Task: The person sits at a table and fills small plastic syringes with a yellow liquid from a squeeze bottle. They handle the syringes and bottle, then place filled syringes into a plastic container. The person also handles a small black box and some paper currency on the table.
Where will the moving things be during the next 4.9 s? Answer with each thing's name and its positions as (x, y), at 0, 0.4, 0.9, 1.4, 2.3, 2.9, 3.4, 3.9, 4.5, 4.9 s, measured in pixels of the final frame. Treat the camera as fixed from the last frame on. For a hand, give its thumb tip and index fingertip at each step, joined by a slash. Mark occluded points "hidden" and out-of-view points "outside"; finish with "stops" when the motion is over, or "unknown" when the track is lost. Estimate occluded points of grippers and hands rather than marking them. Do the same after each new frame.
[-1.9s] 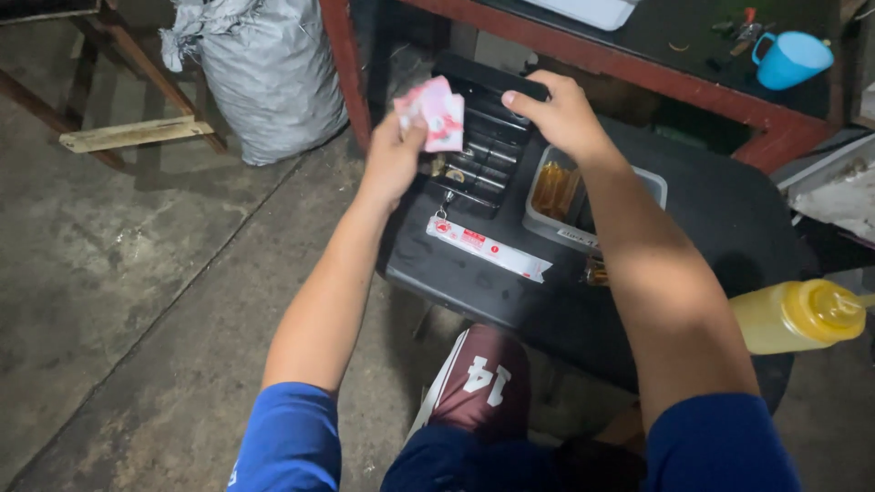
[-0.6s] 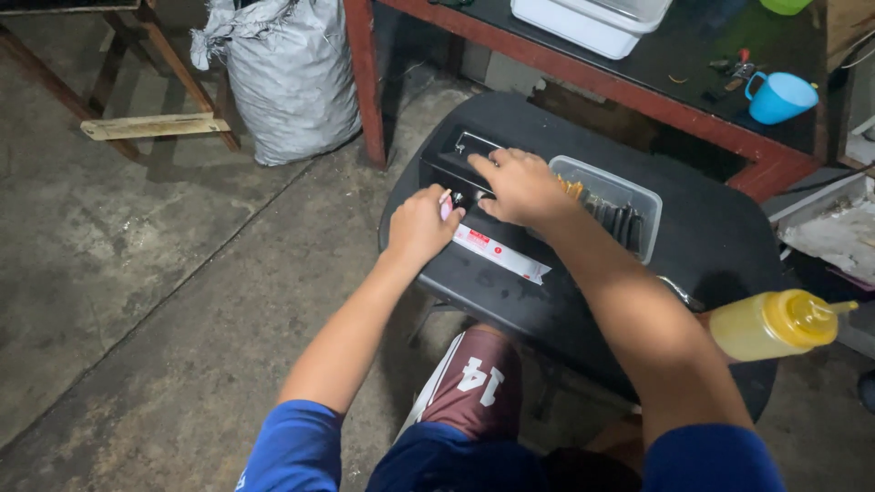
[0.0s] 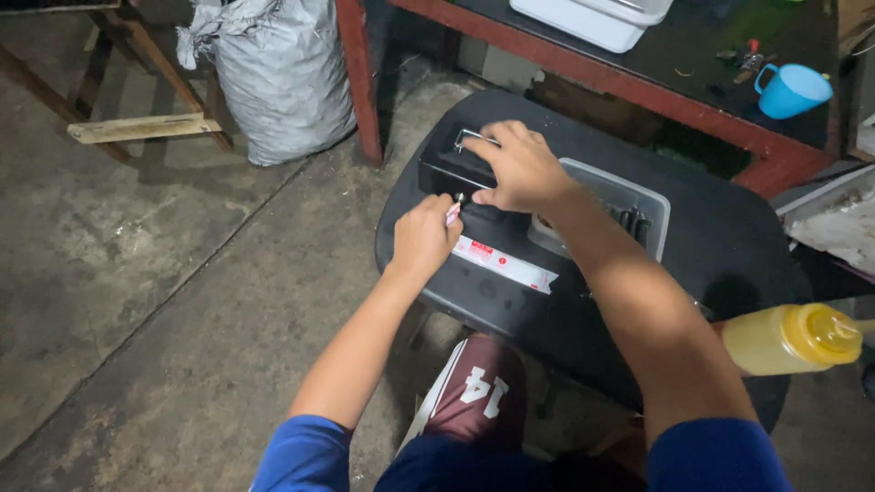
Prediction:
black cash box: (462, 161) (462, 150) (484, 130) (508, 148) stops
black coin tray: (473, 163) (473, 163) (473, 163) (478, 164) (494, 151) (533, 115) (528, 110) (501, 134) (478, 164) (475, 165)
pink banknote: (453, 212) (453, 212) (451, 214) (441, 207) (392, 125) (446, 134) (470, 140) hidden hidden hidden
left hand: (454, 220)/(447, 217) (454, 219)/(445, 219) (449, 220)/(440, 220) (458, 208)/(441, 203) (382, 123)/(387, 112) (437, 141)/(445, 150) (466, 156)/(455, 150) (466, 188)/(451, 172) (418, 198)/(416, 182) (424, 200)/(424, 190)
right hand: (478, 199)/(469, 144) (484, 192)/(461, 123) (520, 103)/(523, 76) (482, 167)/(486, 168) (503, 151)/(508, 159) (549, 123)/(549, 132) (551, 121)/(551, 133) (517, 135)/(520, 138) (492, 160)/(497, 163) (487, 154)/(493, 158)

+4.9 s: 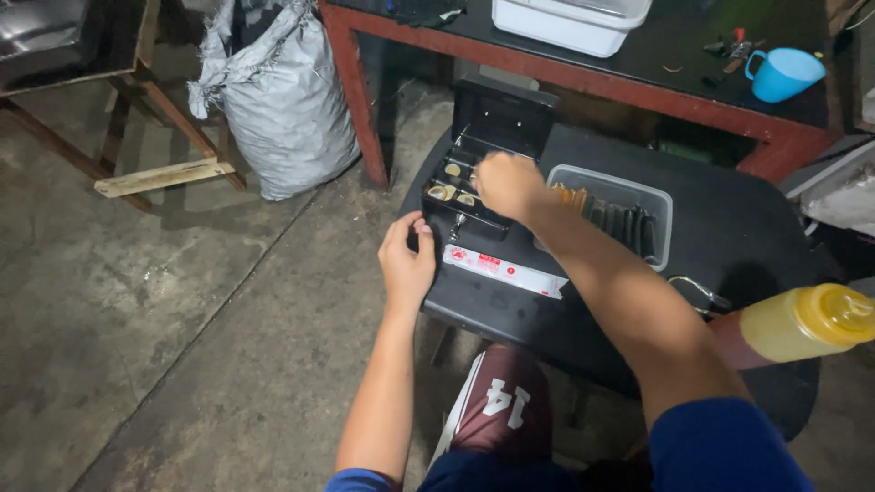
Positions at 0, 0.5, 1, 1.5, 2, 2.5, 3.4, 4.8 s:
black cash box: (485, 167) (480, 182) (487, 197) stops
small key with ring: (458, 225) (458, 225) (458, 225) (467, 232) (471, 229) (459, 219) (479, 239) (479, 239)
white and red packet of plastic sleeves: (505, 272) (505, 272) (505, 272) (505, 272) (505, 272) (505, 272) (507, 278) (517, 329)
left hand: (422, 225)/(421, 216) (451, 240)/(449, 243) (451, 238)/(450, 241) (462, 236)/(460, 252) (472, 228)/(460, 228) (455, 216)/(452, 235) (490, 286)/(500, 272) (553, 355)/(551, 337)
right hand: (479, 174)/(486, 177) (502, 145)/(506, 110) (562, 410)/(544, 407) (601, 458)/(585, 447) (597, 460)/(582, 449) (591, 462)/(577, 454) (566, 482)/(564, 483) (599, 396)/(590, 378)

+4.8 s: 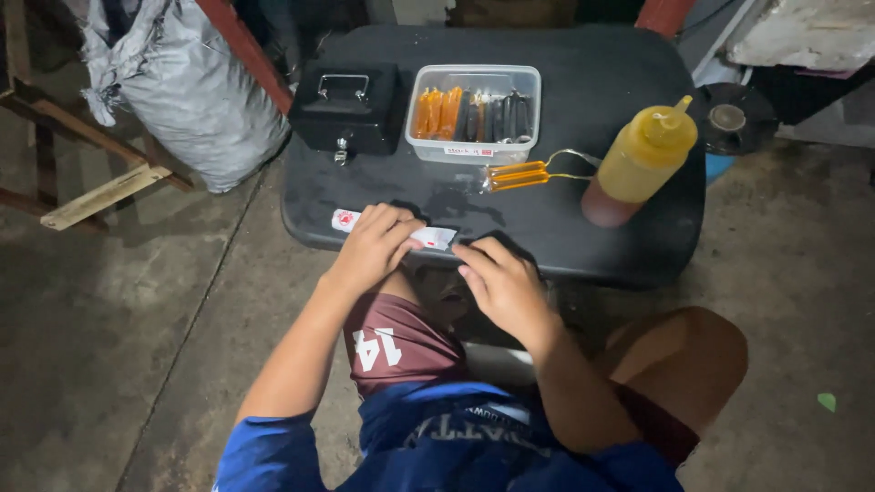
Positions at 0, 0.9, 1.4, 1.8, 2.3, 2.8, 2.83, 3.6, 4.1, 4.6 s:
white and red packet of plastic sleeves: (396, 230) (418, 255) (439, 272) (442, 276) (450, 282) (464, 294) (464, 294) (426, 329) (316, 217) (377, 208)
clear plastic tube sleeve: hidden hidden hidden hidden hidden hidden hidden (490, 284) (612, 307) (503, 338)
left hand: (421, 242)/(423, 227) (448, 277)/(451, 254) (442, 282)/(429, 282) (442, 289)/(433, 283) (448, 291)/(436, 293) (469, 284)/(468, 288) (467, 282)/(465, 290) (458, 297)/(453, 307) (398, 205)/(396, 204) (449, 335)/(495, 344)
right hand: (462, 266)/(453, 252) (459, 259)/(461, 260) (475, 280)/(480, 275) (467, 288)/(466, 273) (481, 273)/(476, 276) (478, 273)/(477, 281) (481, 271)/(480, 280) (517, 266)/(513, 270) (684, 269)/(673, 271) (525, 304)/(525, 305)

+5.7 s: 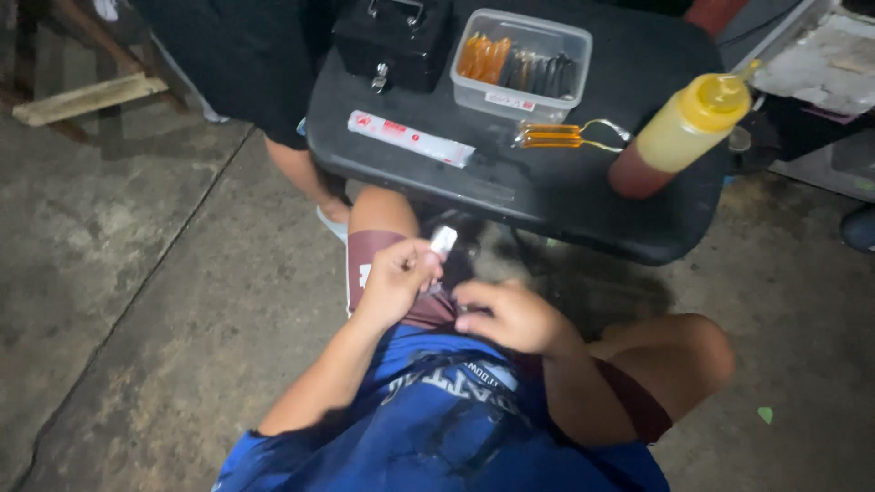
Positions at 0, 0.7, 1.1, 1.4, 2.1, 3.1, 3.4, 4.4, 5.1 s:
clear plastic tube sleeve: (440, 260) (458, 267) (464, 286) (466, 286) (437, 249) (412, 226) (411, 225) (429, 240) (476, 274)
left hand: (436, 255)/(443, 256) (455, 272)/(454, 283) (464, 282)/(467, 294) (464, 290)/(461, 298) (413, 218)/(418, 217) (364, 198)/(366, 200) (354, 194)/(358, 197) (379, 191)/(400, 177) (500, 406)/(541, 404)
right hand: (457, 323)/(452, 299) (504, 272)/(514, 223) (464, 271)/(456, 258) (464, 266)/(476, 290) (451, 264)/(445, 278) (472, 243)/(460, 264) (468, 247)/(457, 264) (458, 257)/(443, 271) (588, 251)/(573, 240)

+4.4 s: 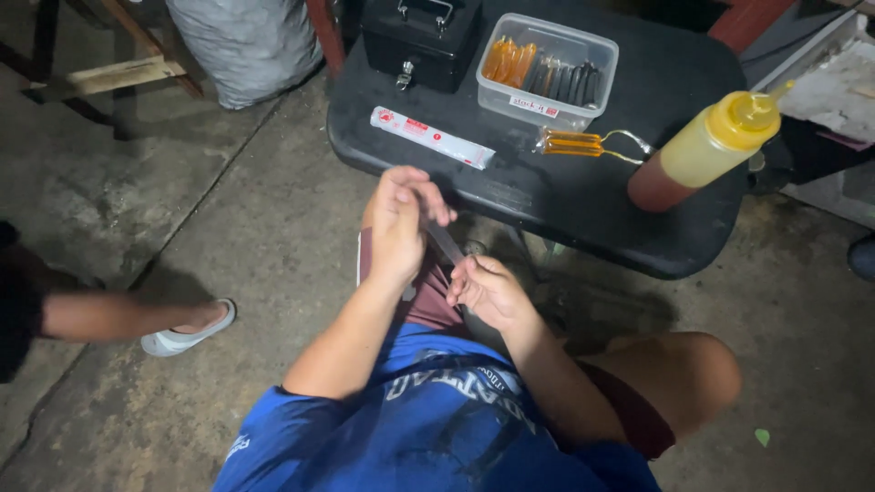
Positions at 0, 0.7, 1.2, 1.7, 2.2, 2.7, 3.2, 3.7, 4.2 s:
clear plastic tube sleeve: (443, 241) (500, 277) (472, 251) (547, 235) (577, 191) (567, 189) (579, 198) (552, 251) (582, 258)
yellow squeeze bottle: (703, 152) (703, 152) (703, 152) (698, 172) (684, 204) (705, 212) (708, 211) (848, 98) outside
left hand: (400, 189)/(421, 176) (523, 410)/(562, 411) (490, 386)/(533, 389) (549, 240)/(544, 226) (564, 200)/(563, 190) (564, 201)/(561, 189) (579, 207)/(567, 198) (615, 187)/(610, 212) (629, 168)/(647, 183)
right hand: (469, 260)/(453, 273) (603, 261)/(587, 249) (713, 177)/(783, 149) (651, 183)/(735, 144) (661, 216)/(701, 178) (680, 211)/(705, 181) (693, 220)/(681, 191) (704, 157)/(695, 127) (767, 97)/(745, 47)

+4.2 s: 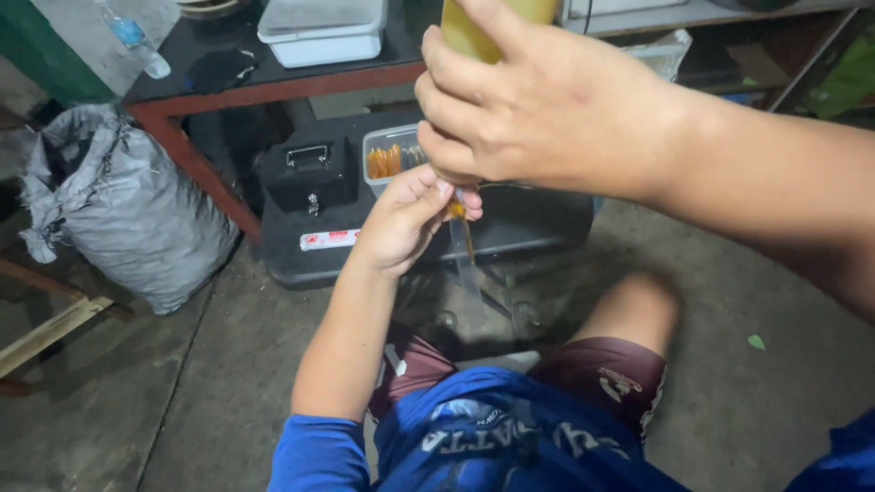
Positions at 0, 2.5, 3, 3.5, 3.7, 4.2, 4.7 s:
clear plastic tube sleeve: (463, 249) (446, 207) (451, 209) (432, 220) (435, 220) (448, 237) (459, 249)
yellow squeeze bottle: (489, 48) hidden hidden (540, 91) (571, 131) (529, 168) (537, 175)
left hand: (452, 184)/(472, 188) (440, 103)/(463, 123) (447, 99)/(468, 123) (455, 125)/(470, 148) (443, 144)/(459, 156) (461, 201)/(460, 165) (433, 179)/(456, 171)

